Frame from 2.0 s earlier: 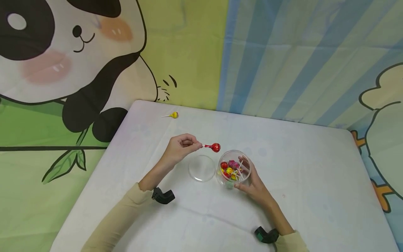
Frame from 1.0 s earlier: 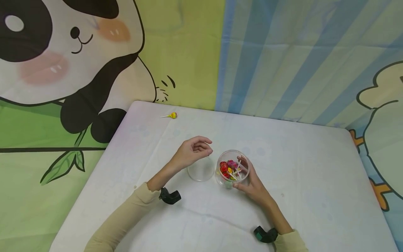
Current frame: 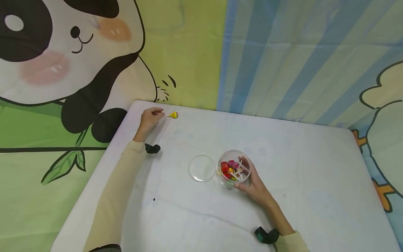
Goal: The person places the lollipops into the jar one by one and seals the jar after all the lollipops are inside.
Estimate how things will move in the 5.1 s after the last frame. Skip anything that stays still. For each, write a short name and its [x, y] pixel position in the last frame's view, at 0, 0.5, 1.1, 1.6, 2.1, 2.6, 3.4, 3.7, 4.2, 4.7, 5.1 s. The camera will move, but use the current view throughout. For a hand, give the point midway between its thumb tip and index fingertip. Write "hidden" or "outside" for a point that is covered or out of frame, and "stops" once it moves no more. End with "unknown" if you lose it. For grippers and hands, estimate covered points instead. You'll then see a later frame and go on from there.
yellow lollipop: [173, 115] [174, 115] [183, 118] [196, 123] [228, 154] [234, 163] [232, 170] stops
left hand: [162, 112] [164, 117] [175, 113] [187, 120] [215, 148] [224, 155] [208, 151] [199, 166] [197, 171] stops

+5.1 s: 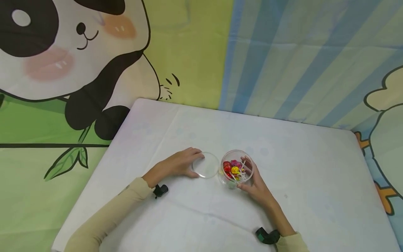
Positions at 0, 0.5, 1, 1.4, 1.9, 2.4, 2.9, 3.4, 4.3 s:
clear round jar lid: [206, 165] [207, 164] [204, 162] [215, 150] [239, 166] stops
left hand: [199, 168] [202, 168] [198, 162] [210, 156] [231, 171] [230, 170] [231, 170] [230, 169] [228, 164]

